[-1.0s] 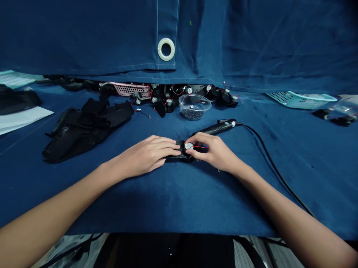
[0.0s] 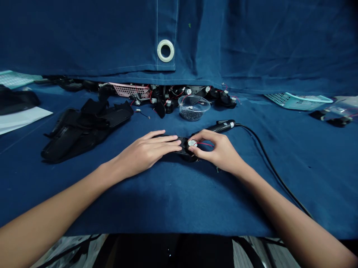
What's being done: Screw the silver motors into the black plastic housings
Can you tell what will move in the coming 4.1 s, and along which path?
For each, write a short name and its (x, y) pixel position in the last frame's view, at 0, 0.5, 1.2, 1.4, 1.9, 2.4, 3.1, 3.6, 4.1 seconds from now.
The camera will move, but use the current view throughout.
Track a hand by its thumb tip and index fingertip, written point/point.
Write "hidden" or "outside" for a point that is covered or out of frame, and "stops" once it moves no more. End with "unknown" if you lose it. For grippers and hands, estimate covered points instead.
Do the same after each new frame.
silver motor with red wire: (192, 144) (190, 146) (188, 150) stops
left hand: (165, 152)/(182, 149) (165, 152)/(181, 150) (165, 155)/(180, 153) (165, 156)/(180, 154) (162, 156)/(179, 153) (165, 158)/(181, 154) (164, 157)/(181, 154) (169, 158)/(184, 156) (177, 164)/(184, 156)
right hand: (191, 148)/(190, 144) (189, 150)/(189, 147) (185, 163)/(181, 143) (184, 164)/(181, 143) (190, 161)/(185, 147) (187, 163)/(185, 148) (186, 165)/(183, 139) (184, 167)/(182, 143) (188, 169)/(185, 144)

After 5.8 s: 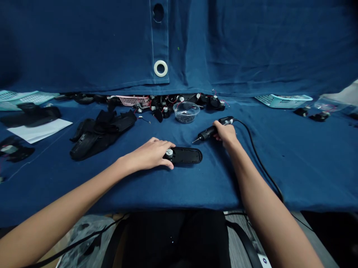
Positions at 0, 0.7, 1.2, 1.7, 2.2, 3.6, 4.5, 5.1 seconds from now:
black corded electric screwdriver: hidden (214, 122) (213, 123) (211, 124) (210, 125) (206, 126) stops
left hand: (175, 165)/(176, 147) (185, 118)/(185, 116) (185, 114)/(186, 115) (186, 111)/(187, 112) (176, 127)/(183, 125) (178, 140)/(184, 131) (177, 141)/(183, 131) (176, 141)/(185, 134)

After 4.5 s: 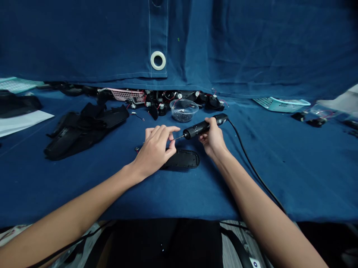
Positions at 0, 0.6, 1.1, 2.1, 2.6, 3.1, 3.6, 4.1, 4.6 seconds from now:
black oval plastic housing: (180, 159) (180, 159) (180, 159) (180, 159) (179, 154) (182, 151) stops
black corded electric screwdriver: (204, 127) (204, 127) (201, 128) (202, 129) (225, 96) (222, 107) (217, 98) (206, 90) (203, 89)
left hand: (172, 142)/(179, 131) (170, 142)/(181, 134) (175, 141)/(178, 129) (175, 136)/(177, 136) (176, 166)/(184, 146) (175, 162)/(179, 142) (175, 163)/(176, 144) stops
right hand: (206, 118)/(205, 126) (204, 119)/(203, 127) (204, 120)/(204, 128) (206, 118)/(201, 126) (227, 84)/(224, 89) (220, 96)/(216, 104) (207, 93)/(203, 106) (188, 99)/(188, 108) (181, 102)/(185, 108)

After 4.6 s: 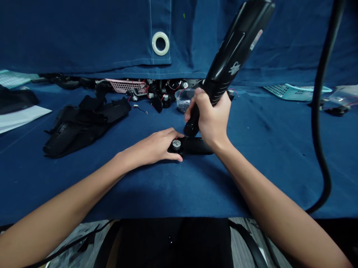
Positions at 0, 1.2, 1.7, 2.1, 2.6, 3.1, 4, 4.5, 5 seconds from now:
black corded electric screwdriver: (225, 67) (202, 60) (201, 60) (201, 57) (198, 65) (198, 64) (201, 65) (201, 66) (198, 66)
right hand: (195, 86)/(199, 95) (172, 102)/(183, 93) (173, 102)/(182, 97) (175, 93)/(180, 92) (175, 100)/(181, 90) (177, 93)/(179, 99) (181, 89)/(180, 98) (180, 92)/(180, 100) (180, 94)/(181, 98)

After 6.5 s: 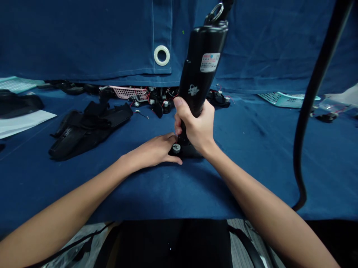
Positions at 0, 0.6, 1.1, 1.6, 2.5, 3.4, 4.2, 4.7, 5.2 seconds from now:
black oval plastic housing: (189, 151) (189, 151) (189, 150) (188, 150) (189, 151) (191, 153) (190, 150) (189, 130) (175, 125)
silver motor with red wire: (176, 149) (176, 148) (176, 148) (176, 148) (176, 149) (177, 148) (176, 148) (168, 127) (170, 117)
black corded electric screwdriver: (197, 82) (198, 81) (196, 83) (197, 83) (197, 83) (208, 93) (228, 51) (188, 131) (188, 131)
left hand: (183, 162)/(180, 142) (183, 162)/(181, 142) (183, 162)/(180, 142) (183, 162)/(180, 142) (183, 162)/(181, 141) (182, 162)/(185, 142) (180, 161)/(185, 142) (174, 142)/(177, 115) (168, 129)/(157, 104)
right hand: (175, 98)/(177, 109) (175, 97)/(177, 109) (174, 99)/(177, 109) (173, 99)/(176, 110) (174, 102)/(173, 112) (181, 141)/(179, 141) (183, 114)/(183, 119) (201, 123)/(200, 134) (195, 112)/(192, 119)

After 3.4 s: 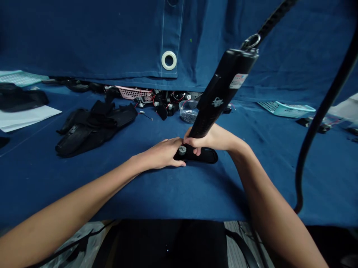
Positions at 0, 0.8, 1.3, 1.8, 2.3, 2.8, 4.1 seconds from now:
black oval plastic housing: (196, 156) (195, 153) (194, 133) (182, 129) (173, 117) (172, 116) (186, 129)
silver motor with red wire: (182, 150) (181, 150) (176, 130) (178, 121) (168, 109) (167, 108) (181, 114)
black corded electric screwdriver: (217, 100) (240, 65) (196, 135) stops
left hand: (187, 164)/(190, 145) (185, 163)/(189, 145) (181, 145)/(185, 120) (176, 133)/(168, 108) (180, 135)/(148, 107) (178, 130)/(148, 106) (179, 126)/(181, 122)
right hand: (189, 144)/(186, 144) (192, 119)/(191, 123) (204, 127)/(203, 138) (202, 117)/(197, 123) (195, 123)/(190, 113) (194, 123)/(189, 115) (189, 138)/(187, 131)

